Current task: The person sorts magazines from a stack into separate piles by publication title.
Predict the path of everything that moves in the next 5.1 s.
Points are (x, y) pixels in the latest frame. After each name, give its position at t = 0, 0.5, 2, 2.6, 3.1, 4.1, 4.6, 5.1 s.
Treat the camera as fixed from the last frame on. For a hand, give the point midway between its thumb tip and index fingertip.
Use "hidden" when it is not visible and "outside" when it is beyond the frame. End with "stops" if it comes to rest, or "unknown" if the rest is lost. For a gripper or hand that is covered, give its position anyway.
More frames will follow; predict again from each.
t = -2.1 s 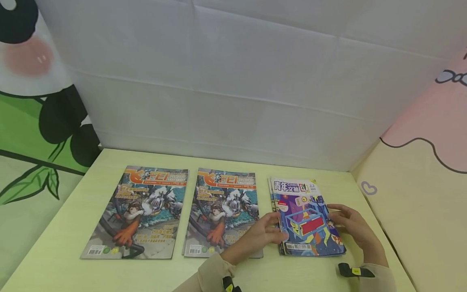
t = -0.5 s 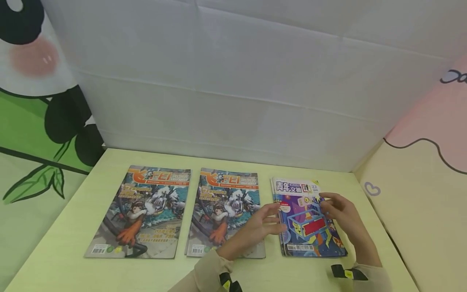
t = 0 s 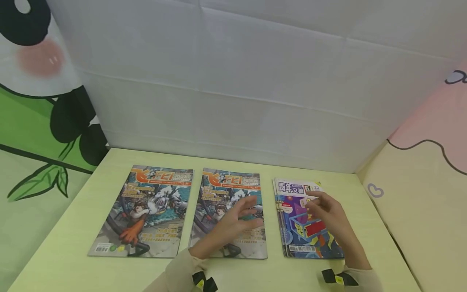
left hand: (253, 207) (220, 198) (197, 193) (197, 194) (196, 197) (196, 204) (195, 201) (194, 200)
right hand: (299, 197) (285, 200) (261, 211) stops

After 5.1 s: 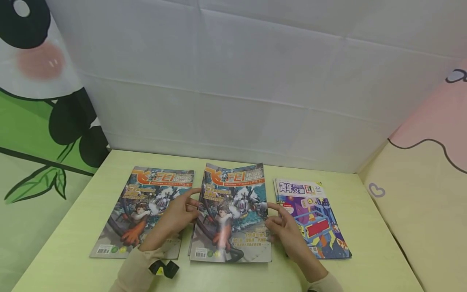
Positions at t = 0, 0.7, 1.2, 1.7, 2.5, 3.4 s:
gray and orange FEI magazine: (233, 212) (227, 211) (214, 209) (198, 207) (173, 209) (155, 209)
left hand: (195, 201) (190, 198) (179, 192) (162, 188) (138, 190) (124, 192)
right hand: (259, 211) (254, 211) (242, 208) (224, 206) (198, 208) (182, 206)

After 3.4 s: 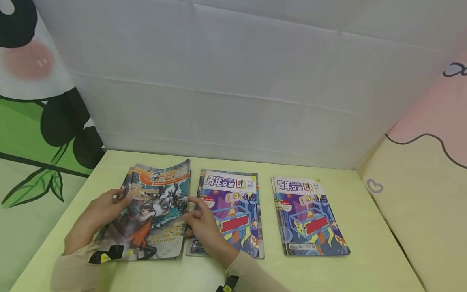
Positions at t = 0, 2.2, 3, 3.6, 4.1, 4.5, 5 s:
left hand: (120, 193) (122, 194) (164, 186) (186, 191) (191, 195) (195, 201) (196, 204)
right hand: (179, 206) (178, 210) (215, 201) (239, 199) (248, 194) (251, 194) (252, 197)

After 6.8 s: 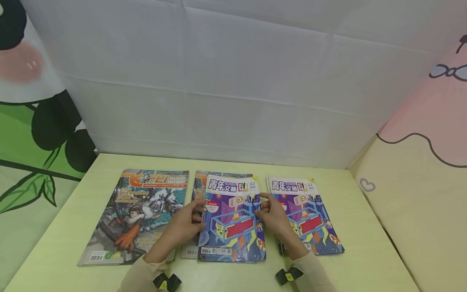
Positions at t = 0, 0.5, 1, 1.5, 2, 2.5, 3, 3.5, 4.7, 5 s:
purple illustrated magazine: (232, 217) (232, 217) (233, 216) (237, 210) (256, 208) (277, 206) (295, 206) (311, 209) (307, 211) (307, 212)
left hand: (201, 213) (199, 212) (200, 212) (202, 206) (221, 204) (241, 203) (260, 204) (276, 209) stops
right hand: (251, 202) (251, 202) (251, 199) (256, 192) (273, 190) (294, 188) (309, 189) (324, 193) (320, 196) (320, 198)

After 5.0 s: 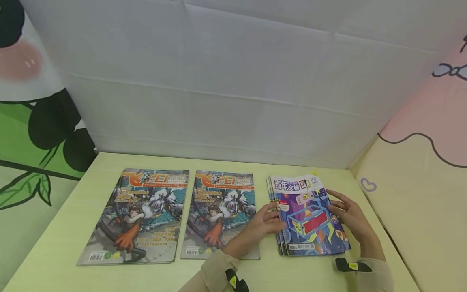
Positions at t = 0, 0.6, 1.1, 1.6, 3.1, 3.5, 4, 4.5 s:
left hand: (274, 212) (274, 212) (274, 213) (266, 209) (190, 190) (189, 192) (186, 199) (186, 200)
right hand: (320, 198) (321, 200) (321, 202) (321, 193) (279, 191) (266, 198) (255, 206) (256, 206)

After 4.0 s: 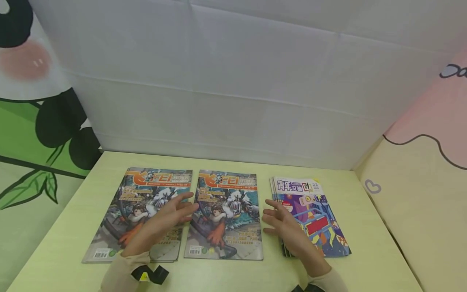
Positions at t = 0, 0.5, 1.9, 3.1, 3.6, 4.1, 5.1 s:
gray and orange FEI magazine: (225, 213) (225, 213) (232, 216) (234, 219) (225, 215) (207, 210) (171, 207)
left hand: (189, 198) (189, 199) (196, 203) (198, 207) (189, 201) (171, 194) (132, 187)
right hand: (258, 206) (259, 207) (255, 210) (256, 210) (248, 206) (232, 202) (197, 200)

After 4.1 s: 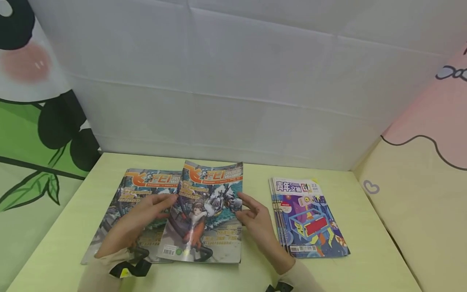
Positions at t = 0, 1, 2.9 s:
gray and orange FEI magazine: (207, 211) (170, 208) (153, 213)
left hand: (170, 194) (132, 188) (115, 195)
right hand: (231, 203) (196, 200) (181, 210)

